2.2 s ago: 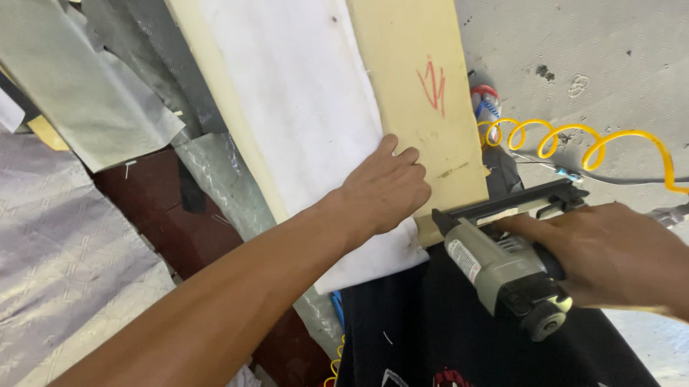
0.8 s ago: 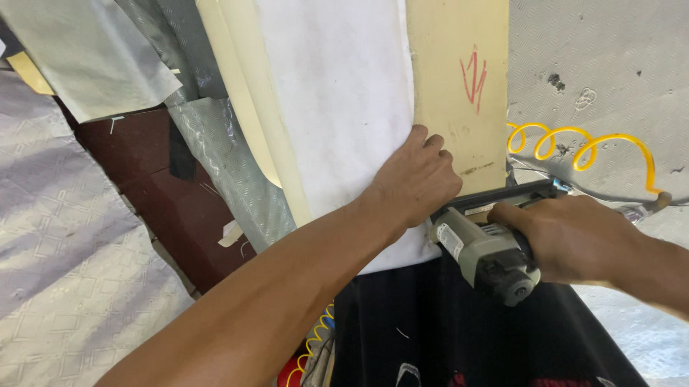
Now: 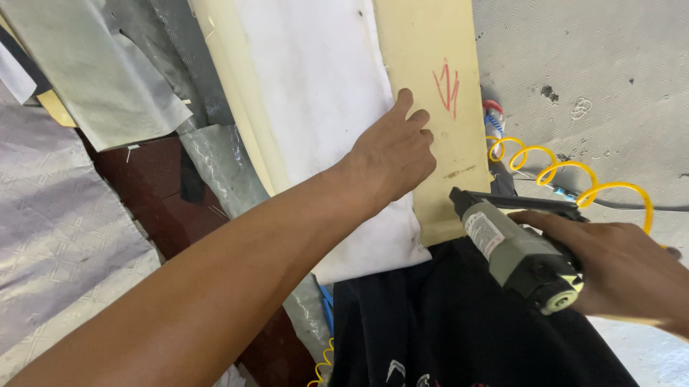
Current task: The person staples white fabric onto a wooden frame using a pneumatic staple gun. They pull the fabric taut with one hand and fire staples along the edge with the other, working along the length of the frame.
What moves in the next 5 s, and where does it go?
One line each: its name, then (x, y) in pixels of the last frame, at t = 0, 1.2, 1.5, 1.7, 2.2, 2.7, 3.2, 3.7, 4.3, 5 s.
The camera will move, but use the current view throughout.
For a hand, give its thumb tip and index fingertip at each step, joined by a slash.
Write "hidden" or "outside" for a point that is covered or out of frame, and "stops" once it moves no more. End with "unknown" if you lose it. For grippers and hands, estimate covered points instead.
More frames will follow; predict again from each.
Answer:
grey pneumatic staple gun: (515, 245) (478, 235) (480, 238) (480, 238) (475, 238) (485, 246) (504, 286) (494, 282) (500, 284) (498, 272)
white fabric strip: (332, 124) (337, 132) (340, 131) (339, 133) (338, 130) (333, 120) (331, 132) (335, 139) (345, 143) (349, 142)
left hand: (398, 167)/(394, 171) (420, 177)/(419, 185) (423, 176)/(419, 185) (422, 177)/(419, 186) (424, 178)/(423, 185) (420, 172)/(419, 181) (414, 239)/(410, 231) (404, 259)/(411, 235) (407, 268)/(412, 246) (408, 271)/(416, 250)
right hand: (539, 288)/(516, 210) (513, 265)/(485, 208) (515, 266)/(483, 208) (516, 268)/(484, 211) (510, 260)/(481, 206) (519, 269)/(485, 209) (549, 318)/(501, 246) (533, 310)/(488, 242) (540, 313)/(497, 244) (540, 296)/(506, 243)

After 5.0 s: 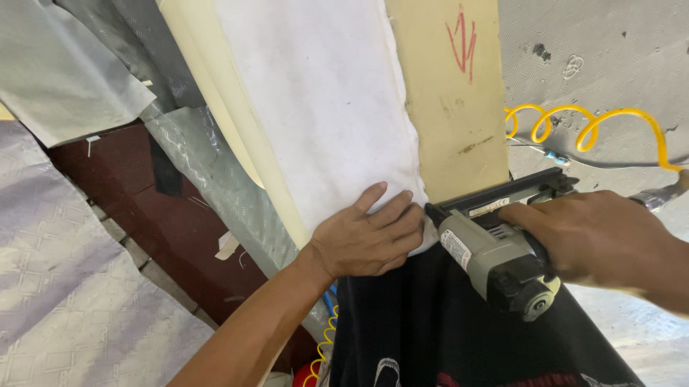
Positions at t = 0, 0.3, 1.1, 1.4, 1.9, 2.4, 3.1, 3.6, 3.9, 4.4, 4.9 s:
grey pneumatic staple gun: (495, 243) (523, 241) (508, 232) (497, 220) (474, 175) (481, 178) (489, 190) (480, 176) (479, 176) (486, 178) (491, 182)
white fabric strip: (332, 116) (317, 104) (289, 76) (293, 77) (304, 88) (316, 91) (304, 78) (310, 82) stops
left hand: (404, 250)/(412, 228) (398, 238)/(407, 215) (387, 107)/(385, 121) (395, 120)/(387, 130) (404, 116)/(405, 129) (414, 119)/(418, 128) (398, 110)/(404, 121) (403, 115)/(407, 123) (404, 114)/(410, 121) (409, 116)/(411, 125) (411, 119)/(407, 132)
right hand: (539, 264)/(503, 212) (542, 276)/(511, 191) (523, 264)/(514, 199) (514, 250)/(497, 183) (517, 206)/(482, 146) (520, 210)/(491, 151) (522, 220)/(485, 154) (519, 206)/(483, 149) (525, 201)/(487, 150) (529, 204)/(487, 149) (537, 207)/(487, 151)

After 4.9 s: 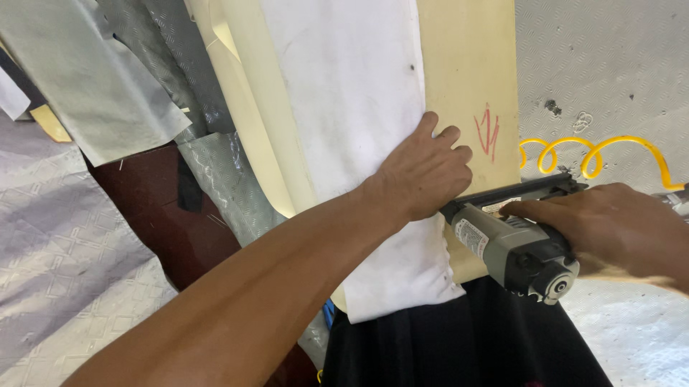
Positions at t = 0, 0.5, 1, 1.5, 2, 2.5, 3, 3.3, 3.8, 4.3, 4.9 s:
grey pneumatic staple gun: (510, 239) (510, 239) (500, 240) (543, 259) (531, 255) (500, 230) (510, 221) (514, 217) (505, 217) (542, 243) (538, 225)
white fabric strip: (355, 144) (354, 145) (352, 143) (336, 105) (344, 94) (347, 114) (350, 125) (355, 130) (354, 130) (341, 92) (333, 18)
left hand: (441, 180)/(437, 190) (440, 186)/(439, 192) (439, 181)/(437, 188) (432, 141)/(428, 142) (417, 158)/(414, 158) (432, 157)/(431, 166) (435, 161)/(434, 168) (444, 157)/(437, 165) (441, 155)/(436, 161) (436, 123)/(432, 131) (408, 115)/(413, 112)
right hand: (553, 267)/(507, 210) (553, 268)/(503, 209) (546, 259)/(514, 216) (554, 303)/(544, 221) (547, 283)/(540, 226) (540, 258)/(507, 197) (556, 251)/(507, 188) (557, 247)/(506, 183) (546, 237)/(518, 190) (553, 283)/(533, 198) (555, 277)/(541, 195)

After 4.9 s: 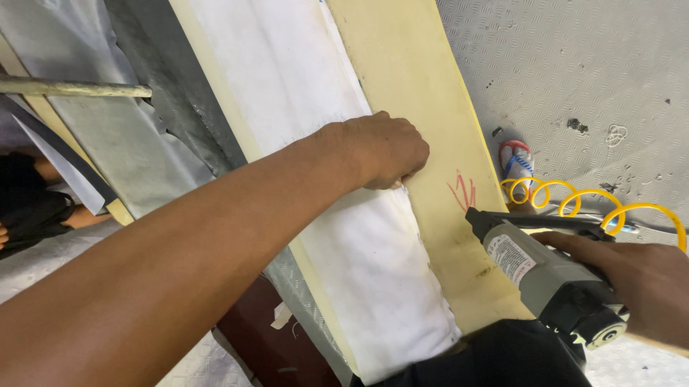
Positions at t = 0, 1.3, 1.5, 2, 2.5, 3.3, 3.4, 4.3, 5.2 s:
grey pneumatic staple gun: (547, 271) (505, 262) (506, 254) (524, 246) (534, 249) (505, 235) (502, 241) (506, 233) (495, 212)
white fabric strip: (312, 118) (319, 164) (324, 172) (333, 180) (337, 180) (333, 177) (330, 169) (315, 142) (327, 155)
left hand: (391, 184)/(395, 180) (402, 183)/(405, 191) (402, 187)/(399, 195) (421, 190)/(416, 193) (424, 194)/(417, 195) (420, 187)/(413, 192) (414, 180)/(410, 187) (407, 151)/(403, 162) (420, 161)/(418, 167)
right hand: (572, 328)/(546, 238) (546, 288)/(500, 219) (541, 279)/(495, 212) (573, 268)/(506, 206) (576, 258)/(514, 206) (544, 246)/(503, 205) (547, 253)/(495, 208) (549, 257)/(493, 192) (539, 224)/(496, 181)

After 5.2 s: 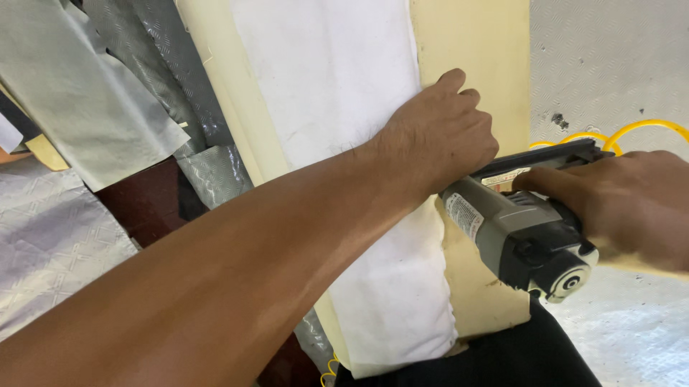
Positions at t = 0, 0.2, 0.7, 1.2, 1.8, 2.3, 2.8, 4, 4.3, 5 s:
grey pneumatic staple gun: (515, 220) (503, 217) (574, 288) (555, 253) (537, 202) (544, 198) (541, 196) (555, 242) (558, 191) (524, 160)
white fabric strip: (339, 129) (339, 120) (354, 158) (357, 168) (365, 228) (370, 221) (368, 218) (355, 138) (352, 131) (359, 166)
left hand: (451, 155)/(447, 161) (441, 148)/(441, 154) (400, 110)/(394, 102) (423, 111)/(420, 103) (425, 120)/(432, 112) (429, 123)/(430, 117) (434, 115)/(427, 118) (408, 98)/(402, 79) (417, 85)/(414, 71) (419, 77)/(420, 82)
right hand: (562, 242)/(522, 187) (556, 249)/(515, 189) (569, 313)/(568, 240) (557, 281)/(550, 203) (546, 207)/(511, 150) (564, 197)/(526, 155) (559, 187)/(521, 147) (557, 261)/(540, 201) (556, 200)/(540, 137) (545, 150)/(506, 116)

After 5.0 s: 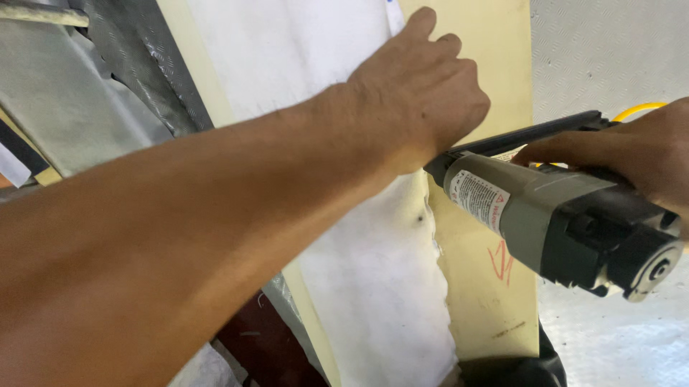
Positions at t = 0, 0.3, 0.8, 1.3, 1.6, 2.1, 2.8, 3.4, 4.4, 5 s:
grey pneumatic staple gun: (544, 206) (550, 197) (549, 193) (527, 187) (586, 259) (595, 208) (575, 171) (531, 149) (521, 144) (653, 216)
white fabric strip: (361, 220) (365, 231) (364, 231) (361, 207) (348, 165) (330, 116) (339, 148) (348, 180) (351, 173) (340, 129)
left hand: (425, 125)/(426, 130) (430, 140)/(428, 138) (434, 142)/(425, 137) (428, 100)/(433, 108) (410, 102)/(400, 84) (398, 66)/(389, 64) (416, 99)/(411, 96) (408, 71)/(413, 85) (411, 66)/(424, 75) (393, 69)/(393, 54)
right hand: (567, 198)/(522, 155) (570, 192)/(529, 144) (572, 185)/(527, 136) (601, 214)/(548, 147) (578, 275)/(552, 202) (587, 257)/(557, 172) (590, 191)/(544, 131) (573, 168)/(513, 104) (586, 167)/(529, 109) (633, 271)/(618, 184)

